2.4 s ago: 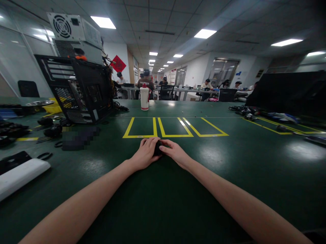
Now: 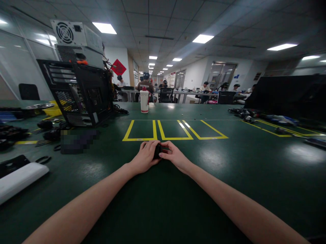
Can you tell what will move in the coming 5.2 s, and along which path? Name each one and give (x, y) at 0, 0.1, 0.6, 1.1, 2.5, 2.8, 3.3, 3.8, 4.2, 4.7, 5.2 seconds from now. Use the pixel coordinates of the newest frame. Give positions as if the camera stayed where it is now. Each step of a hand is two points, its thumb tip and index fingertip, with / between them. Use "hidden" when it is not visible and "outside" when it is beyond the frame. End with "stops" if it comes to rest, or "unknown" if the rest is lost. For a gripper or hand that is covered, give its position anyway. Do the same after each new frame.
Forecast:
black computer mouse: (157, 151) (156, 151) (157, 151) (157, 151) (157, 151) (157, 151) (157, 151) (157, 151) (157, 151) (152, 147) (151, 146)
left hand: (159, 158)/(161, 143) (159, 158)/(161, 143) (158, 159)/(162, 143) (159, 158)/(162, 143) (159, 158)/(161, 143) (159, 158)/(161, 143) (159, 158)/(161, 143) (159, 158)/(161, 143) (159, 158)/(161, 143) (157, 153)/(154, 141) (159, 152)/(153, 141)
right hand: (160, 154)/(160, 146) (160, 154)/(161, 147) (160, 156)/(161, 146) (160, 154)/(160, 146) (161, 151)/(160, 146) (160, 155)/(161, 147) (160, 155)/(161, 146) (160, 156)/(161, 146) (162, 153)/(161, 145) (164, 151)/(165, 144) (166, 157)/(166, 148)

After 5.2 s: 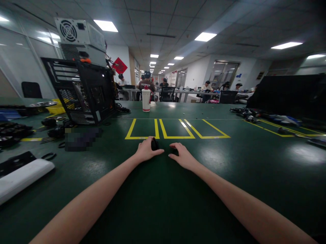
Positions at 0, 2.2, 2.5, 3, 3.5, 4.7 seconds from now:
black computer mouse: (154, 144) (98, 174) (152, 144) (163, 141) (169, 150) (167, 155)
left hand: (162, 150)/(156, 139) (110, 171)/(115, 161) (155, 150)/(156, 141) (166, 145)/(168, 135) (175, 160)/(174, 140) (175, 167)/(173, 147)
right hand: (169, 156)/(169, 147) (185, 170)/(181, 166) (171, 147)/(169, 147) (166, 138)/(165, 137) (174, 149)/(171, 145) (172, 158)/(172, 151)

